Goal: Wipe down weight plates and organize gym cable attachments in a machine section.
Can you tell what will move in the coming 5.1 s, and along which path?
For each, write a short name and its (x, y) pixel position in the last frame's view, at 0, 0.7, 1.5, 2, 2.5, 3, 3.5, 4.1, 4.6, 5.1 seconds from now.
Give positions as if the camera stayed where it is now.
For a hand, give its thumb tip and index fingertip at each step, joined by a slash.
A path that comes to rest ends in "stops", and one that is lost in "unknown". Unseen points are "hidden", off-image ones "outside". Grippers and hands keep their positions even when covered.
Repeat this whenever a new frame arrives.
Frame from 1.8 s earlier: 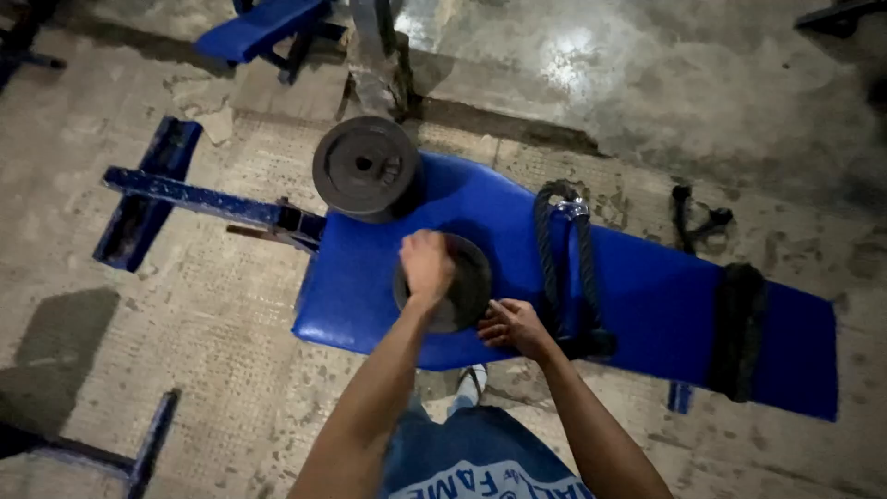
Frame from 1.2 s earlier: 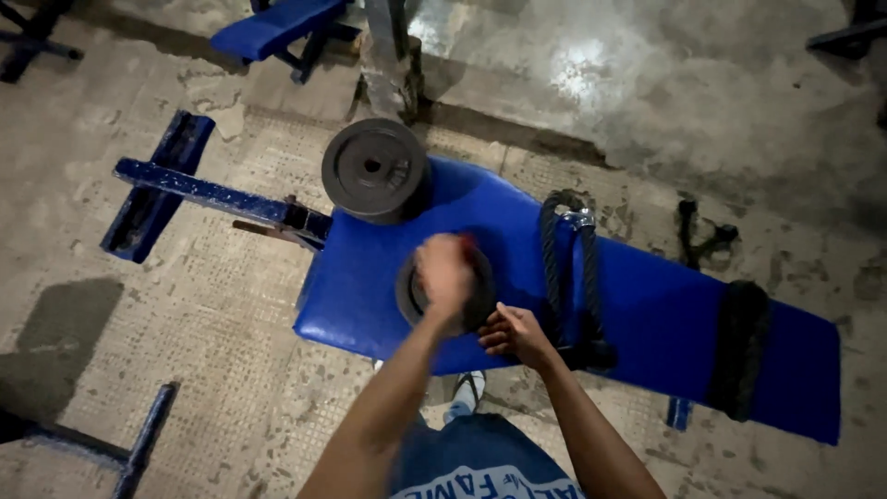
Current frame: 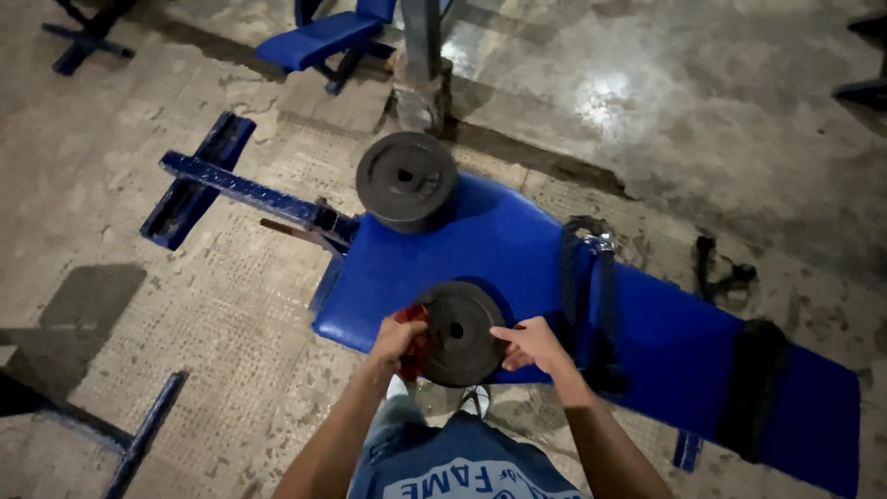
red cloth: (413, 340) (365, 263) (369, 158) (374, 142) (362, 174) (295, 324) outside outside outside outside
dark round weight plate: (456, 333) (413, 279) (402, 191) (405, 178) (406, 170) (406, 170) (406, 170) hidden hidden hidden
left hand: (424, 324)/(426, 319) (374, 264)/(379, 250) (374, 166)/(368, 165) (377, 150)/(367, 152) (368, 185)/(356, 158) (310, 318)/(282, 309) outside outside outside outside
right hand: (493, 326)/(505, 341) (449, 292)/(444, 295) (427, 192)/(438, 215) (426, 181)/(441, 205) (432, 202)/(437, 218) (383, 287)/(382, 273) outside/(198, 469) outside outside outside

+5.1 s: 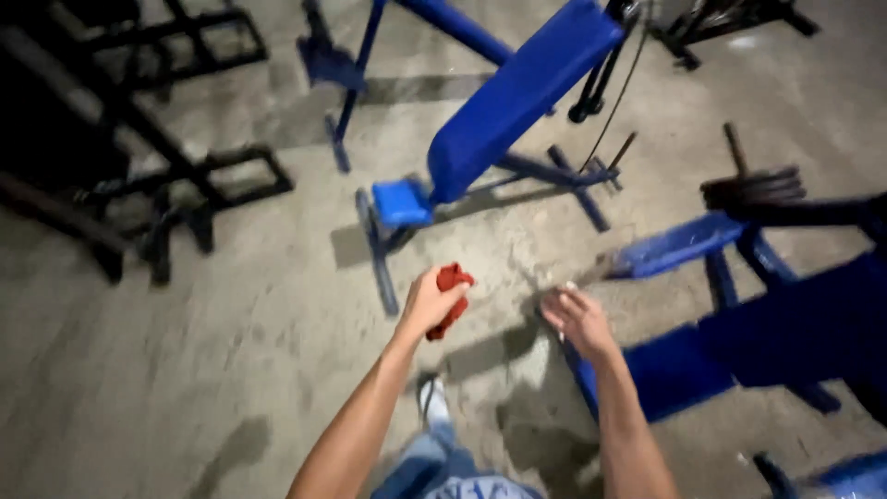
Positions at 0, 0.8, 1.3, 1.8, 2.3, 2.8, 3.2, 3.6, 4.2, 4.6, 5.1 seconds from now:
red cloth: (452, 292) (571, 122) (671, 119) (779, 170) (752, 186) (792, 160) (776, 145) (771, 111) (748, 150) (597, 235) (525, 391)
dark round weight plate: (751, 180) (751, 180) (751, 180) (751, 180) (752, 204) (753, 196) (739, 154) (735, 125) (705, 162) (556, 240) (483, 390)
left hand: (466, 296)/(455, 282) (579, 127)/(586, 117) (675, 123)/(689, 122) (772, 180)/(773, 173) (772, 195)/(796, 199) (782, 186)/(802, 193) (761, 141)/(780, 152) (757, 109)/(775, 114) (731, 144)/(748, 153) (584, 230)/(597, 252) (513, 414)/(523, 430)
right hand: (565, 305)/(556, 293) (666, 191)/(664, 193) (693, 200)/(698, 209) (700, 210)/(696, 218) (704, 214)/(696, 219) (710, 211)/(704, 225) (696, 172)/(687, 180) (694, 150)/(685, 156) (662, 193)/(657, 200) (524, 263)/(516, 268) (450, 400)/(449, 413)

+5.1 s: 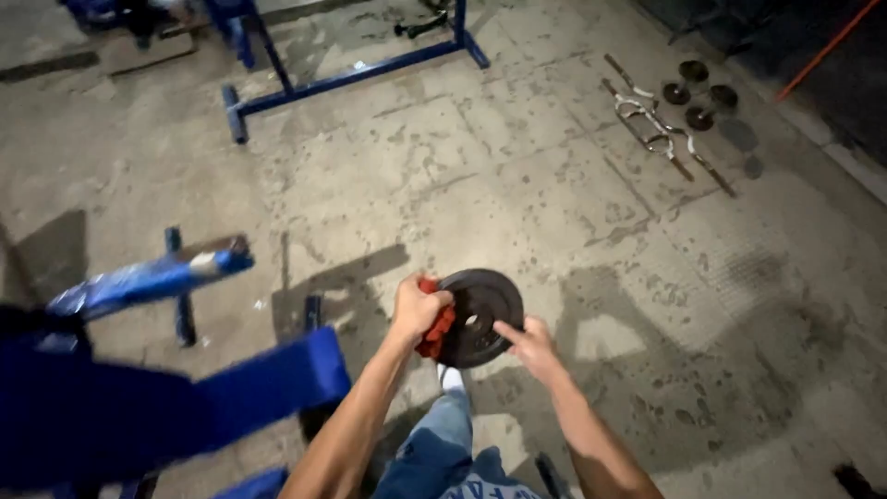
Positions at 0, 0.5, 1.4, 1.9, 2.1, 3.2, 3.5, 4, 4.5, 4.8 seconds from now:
red cloth: (437, 320) (430, 155) (334, 12) outside outside outside outside outside outside outside
dark round weight plate: (474, 319) (459, 156) (352, 7) outside outside outside outside stops
left hand: (449, 297)/(440, 288) (437, 132)/(428, 128) outside/(331, 4) outside outside outside outside outside outside outside
right hand: (497, 323)/(494, 317) (483, 161)/(480, 160) outside/(369, 9) outside outside outside outside outside outside outside

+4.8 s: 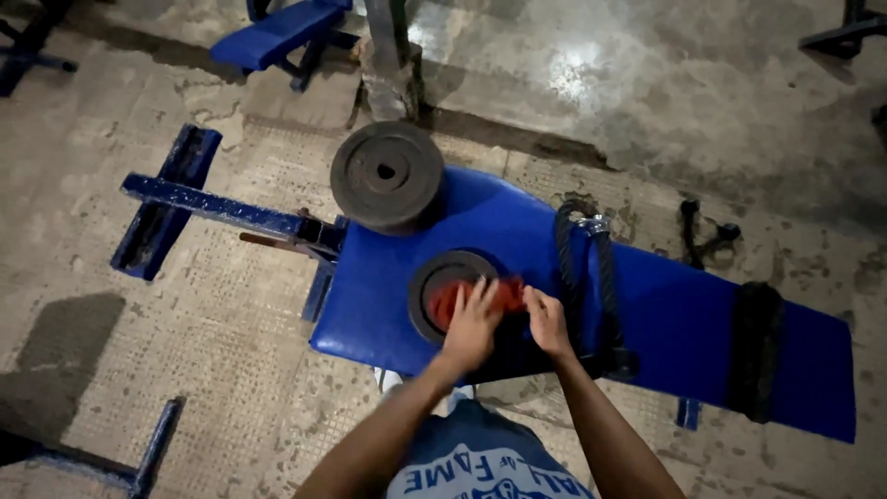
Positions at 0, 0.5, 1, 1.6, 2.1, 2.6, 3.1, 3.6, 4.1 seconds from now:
red cloth: (468, 299) (454, 271) (434, 254) (426, 267) (429, 270) (464, 261) (464, 311) (443, 295) (459, 320)
dark round weight plate: (455, 295) (455, 295) (455, 295) (455, 295) (463, 314) (472, 305) (453, 292) stops
left hand: (490, 331)/(499, 309) (468, 297)/(473, 276) (438, 276)/(441, 254) (430, 294)/(416, 257) (443, 296)/(431, 283) (465, 290)/(460, 267) (463, 327)/(463, 302) (434, 315)/(435, 296) (458, 350)/(467, 338)
right hand: (528, 288)/(517, 297) (534, 283)/(518, 300) (535, 284)/(519, 300) (524, 287)/(516, 302) (501, 312)/(517, 304) (505, 292)/(510, 295) (527, 288)/(516, 299) (501, 306)/(512, 299) (519, 293)/(518, 310)

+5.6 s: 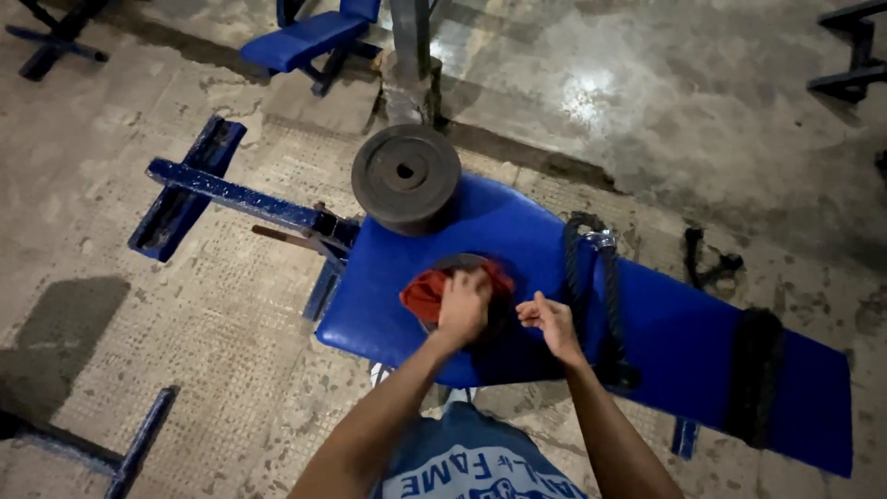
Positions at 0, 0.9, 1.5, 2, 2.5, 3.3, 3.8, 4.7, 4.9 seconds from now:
red cloth: (441, 292) (364, 308) (364, 308) (364, 308) (364, 308) (364, 308) (364, 308) (366, 340) (328, 406)
dark round weight plate: (468, 298) (464, 303) (482, 305) (458, 280) (409, 199) (405, 175) (403, 172) (413, 158) (413, 158)
left hand: (482, 305)/(486, 290) (450, 288)/(421, 269) (479, 279)/(461, 260) (441, 256)/(427, 235) (379, 180)/(361, 171) (377, 147)/(364, 143) (374, 141)/(368, 132) (376, 350)/(367, 330) (338, 398)/(319, 392)
right hand: (543, 292)/(525, 313) (496, 315)/(515, 299) (512, 309)/(524, 303) (490, 292)/(487, 291) (446, 206)/(454, 212) (439, 177)/(459, 196) (437, 175)/(460, 197) (405, 314)/(410, 316) (368, 355)/(373, 361)

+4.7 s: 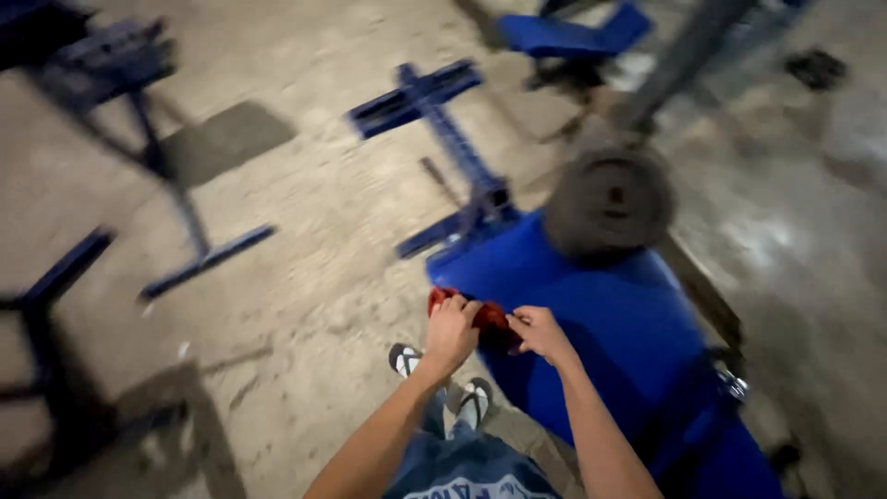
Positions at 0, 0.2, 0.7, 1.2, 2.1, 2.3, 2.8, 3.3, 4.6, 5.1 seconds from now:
red cloth: (478, 315) (418, 342) outside outside outside outside outside outside outside outside
left hand: (473, 329)/(478, 308) (424, 342)/(413, 325) (197, 454)/(193, 440) outside outside outside outside outside outside outside
right hand: (510, 318)/(510, 324) (461, 327)/(458, 335) (255, 432)/(261, 431) outside outside outside outside outside outside outside

